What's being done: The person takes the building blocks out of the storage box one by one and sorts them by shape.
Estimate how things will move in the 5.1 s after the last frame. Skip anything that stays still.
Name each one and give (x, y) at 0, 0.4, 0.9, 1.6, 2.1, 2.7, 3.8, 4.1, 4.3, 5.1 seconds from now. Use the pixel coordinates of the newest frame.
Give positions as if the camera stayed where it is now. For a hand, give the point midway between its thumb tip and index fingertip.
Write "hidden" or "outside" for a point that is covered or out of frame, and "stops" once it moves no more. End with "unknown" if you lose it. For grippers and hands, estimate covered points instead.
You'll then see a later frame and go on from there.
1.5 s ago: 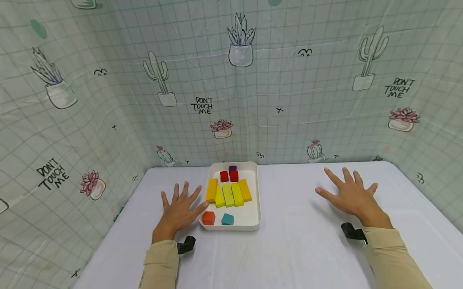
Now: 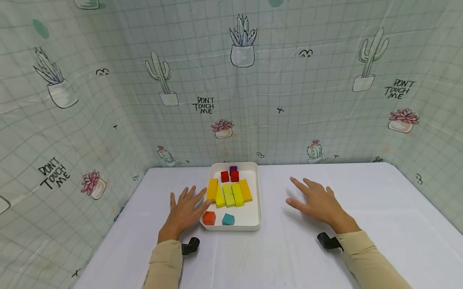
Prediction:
teal cube block: (229, 219) (229, 219) (229, 219) (229, 219) (229, 219) (229, 219) (228, 219) (228, 219) (228, 218) (231, 201)
right hand: (290, 188) (281, 188) (270, 188) (256, 185) (240, 196) (232, 209) (231, 216) (231, 216) (231, 214) (235, 198)

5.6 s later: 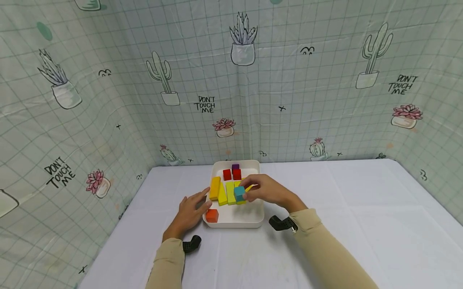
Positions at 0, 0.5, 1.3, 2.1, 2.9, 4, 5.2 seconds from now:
teal cube block: (239, 193) (253, 186) (272, 173) (280, 169) (282, 174) stops
right hand: (243, 191) (255, 184) (275, 171) (282, 166) (285, 171) (290, 170) (241, 182)

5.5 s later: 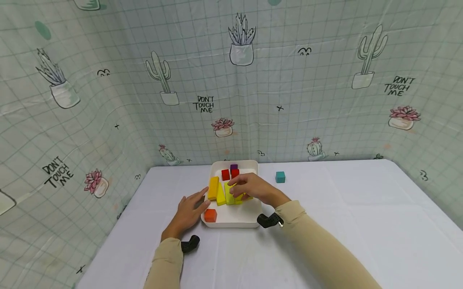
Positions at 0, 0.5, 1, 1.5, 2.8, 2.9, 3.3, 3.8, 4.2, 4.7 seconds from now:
orange cube block: (210, 215) (210, 215) (210, 215) (210, 215) (212, 218) (213, 216) (223, 205) (229, 197) (233, 192) (242, 187)
right hand: (231, 188) (223, 198) (217, 207) (214, 211) (216, 217) (217, 215) (225, 204) (231, 194) (235, 188) (243, 182)

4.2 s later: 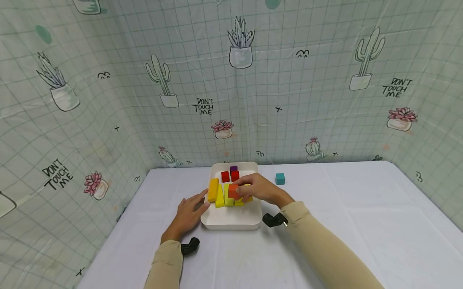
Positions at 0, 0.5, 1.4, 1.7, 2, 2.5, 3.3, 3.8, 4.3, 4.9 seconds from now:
orange cube block: (234, 191) (243, 186) (275, 170) (285, 168) (289, 169) (293, 173) (290, 177) stops
right hand: (236, 187) (244, 182) (278, 167) (288, 164) (292, 165) (295, 168) (292, 172) stops

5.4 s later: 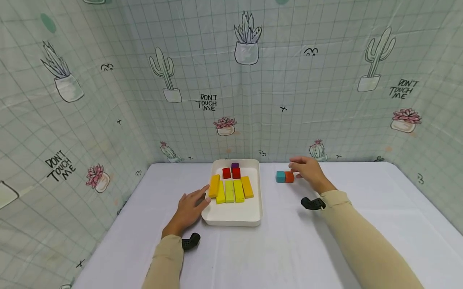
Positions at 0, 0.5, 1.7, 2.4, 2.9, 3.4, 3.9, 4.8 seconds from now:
right hand: (291, 162) (271, 160) (244, 163) (239, 165) (239, 168) (239, 171) (238, 174) (239, 167)

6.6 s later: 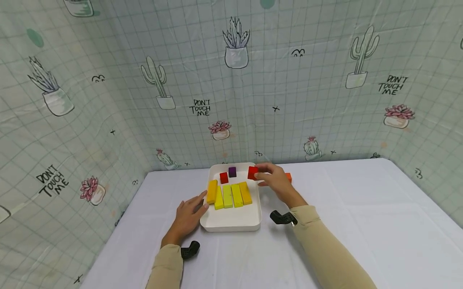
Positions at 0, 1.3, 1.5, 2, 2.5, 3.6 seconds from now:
red cube block: (253, 173) (277, 170) (283, 169) (294, 167) (300, 168) (299, 174)
right hand: (256, 170) (280, 167) (287, 165) (298, 162) (303, 163) (302, 171)

